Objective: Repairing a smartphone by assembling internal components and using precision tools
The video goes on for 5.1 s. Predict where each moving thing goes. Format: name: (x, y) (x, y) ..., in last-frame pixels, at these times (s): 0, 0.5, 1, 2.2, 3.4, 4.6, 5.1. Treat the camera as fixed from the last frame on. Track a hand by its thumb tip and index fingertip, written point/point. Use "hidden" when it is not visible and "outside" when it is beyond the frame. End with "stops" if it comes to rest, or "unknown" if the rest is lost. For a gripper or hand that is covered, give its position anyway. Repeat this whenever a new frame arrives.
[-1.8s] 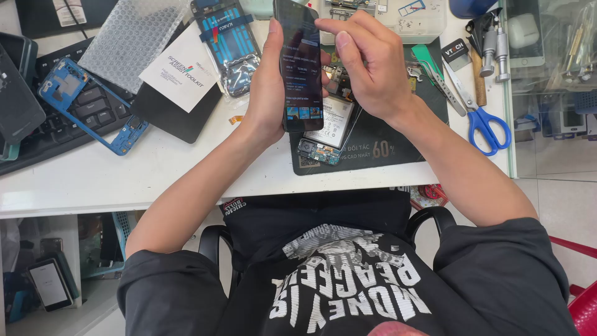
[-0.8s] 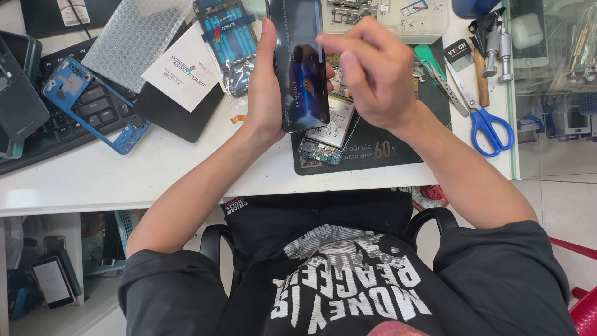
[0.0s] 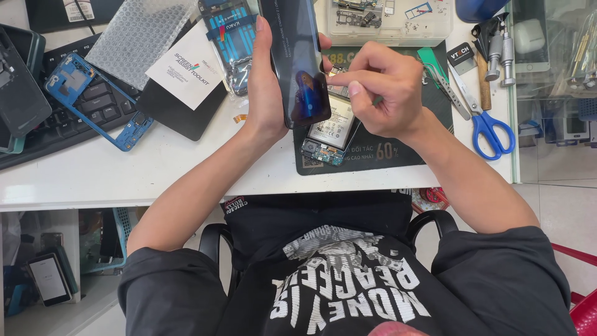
black smartphone with working screen and yellow-edged battery: (298, 56) (299, 55) (300, 56) (301, 61) (308, 64) (306, 63) (247, 52)
left hand: (261, 20)/(327, 46) (260, 18)/(328, 45) (264, 21)/(329, 43) (270, 21)/(329, 56) (279, 23)/(326, 55) (275, 17)/(324, 47) outside
right hand: (355, 80)/(331, 79) (351, 78)/(330, 75) (351, 64)/(329, 53) (350, 66)/(326, 60) (338, 65)/(314, 43) (339, 53)/(318, 23) (386, 29)/(362, 1)

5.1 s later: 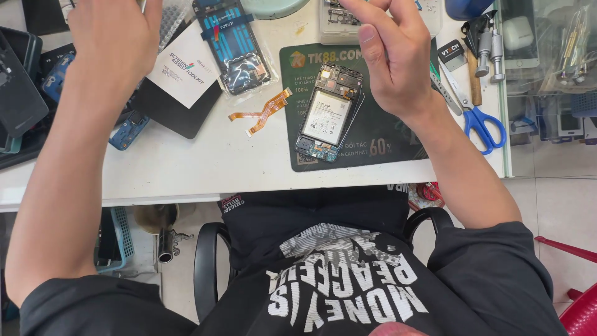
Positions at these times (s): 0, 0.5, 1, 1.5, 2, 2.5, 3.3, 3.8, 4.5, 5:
black smartphone with working screen and yellow-edged battery: (236, 55) (181, 48) (126, 40) stops
opened phone chassis with white battery and circuit boards: (329, 113) (329, 113) (333, 107) (334, 105) (329, 108) (342, 113) (348, 117) stops
curved metal tweezers: (444, 91) (444, 91) (444, 91) (444, 91) (444, 91) (433, 81) (402, 103) (354, 122) (351, 119) (346, 119)
right hand: (370, 28)/(347, 0) (442, 21)/(426, 26) (378, 65)/(372, 60) (373, 76)/(356, 64) (439, 41)/(427, 34) (421, 82)/(425, 69) (383, 100)/(389, 102) (350, 121)/(348, 116) (350, 117)/(349, 114) (349, 115)/(351, 116)

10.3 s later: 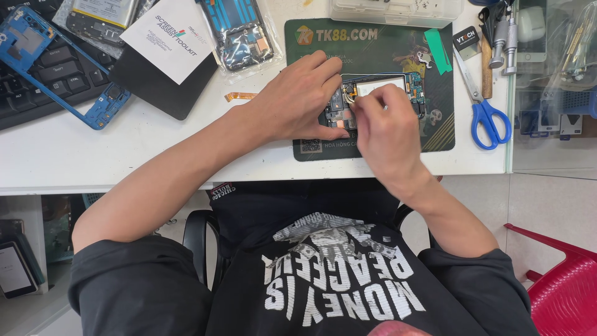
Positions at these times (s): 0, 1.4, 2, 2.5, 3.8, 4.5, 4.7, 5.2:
opened phone chassis with white battery and circuit boards: (372, 102) (371, 100) (371, 100) (372, 98) (373, 99) (373, 98) (377, 97) (376, 85)
curved metal tweezers: (356, 104) (356, 104) (367, 99) (366, 107) (365, 105) (349, 101) (359, 108) (365, 112)
left hand: (347, 135)/(323, 92) (346, 134)/(322, 92) (346, 135)/(323, 90) (347, 134)/(323, 91) (349, 131)/(323, 91) (343, 117)/(322, 93) (344, 118)/(322, 95) (358, 125)/(331, 102)

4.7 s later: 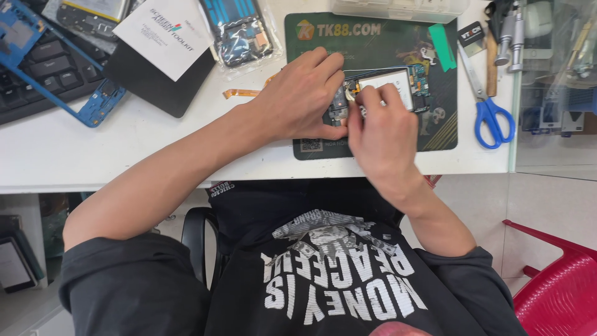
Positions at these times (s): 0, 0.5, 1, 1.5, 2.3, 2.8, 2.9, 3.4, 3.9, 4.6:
opened phone chassis with white battery and circuit boards: (378, 94) (377, 82) (378, 81) (378, 81) (380, 82) (379, 82) (379, 80) (375, 73) (372, 78) (371, 80)
curved metal tweezers: (359, 105) (365, 109) (365, 111) (362, 109) (383, 109) (378, 104) (377, 104) (372, 96) (367, 92) (373, 87)
left hand: (344, 116)/(322, 92) (359, 123)/(330, 99) (362, 133)/(330, 97) (362, 137)/(330, 97) (359, 132)/(331, 97) (358, 132)/(330, 100) (358, 131)/(330, 101) (357, 125)/(345, 76) (355, 129)/(345, 75) (353, 135)/(347, 75)
right hand: (353, 105)/(360, 105) (359, 104)/(365, 108) (359, 105)/(366, 108) (360, 104)/(364, 109) (367, 103)/(369, 102) (369, 101)/(372, 100) (370, 98)/(372, 102) (366, 88)/(367, 91) (363, 87)/(364, 90) (360, 86)/(364, 92)

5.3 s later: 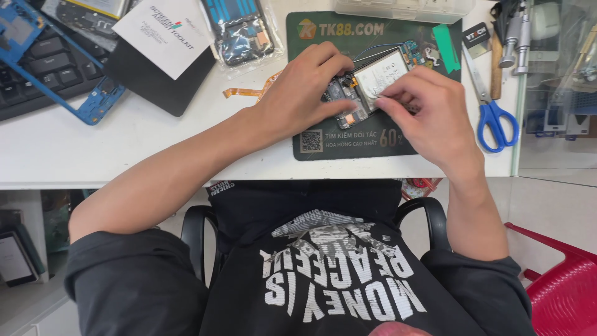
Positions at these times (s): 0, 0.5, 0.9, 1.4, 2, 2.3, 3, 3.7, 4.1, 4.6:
opened phone chassis with white battery and circuit boards: (373, 82) (379, 84) (375, 79) (375, 79) (375, 79) (375, 79) (377, 83) (378, 83) (379, 95) (383, 67)
curved metal tweezers: (396, 101) (408, 104) (407, 105) (406, 106) (408, 108) (409, 107) (383, 62) (392, 51) (395, 68) (428, 61)
left hand: (354, 108)/(350, 71) (334, 75)/(333, 85) (336, 67)/(334, 70) outside/(249, 2) outside/(240, 8) outside/(241, 10) (316, 71)/(321, 51) (306, 67)/(315, 52) (318, 69)/(318, 54) (374, 85)/(363, 68)
right hand: (379, 98)/(383, 100) (390, 99)/(394, 96) (389, 99)/(393, 98) (392, 100)/(392, 97) (393, 100)/(394, 97) (394, 100)/(395, 97) (375, 112)/(368, 50) (397, 113)/(384, 53) (387, 127)/(396, 66) (367, 95)/(425, 53)

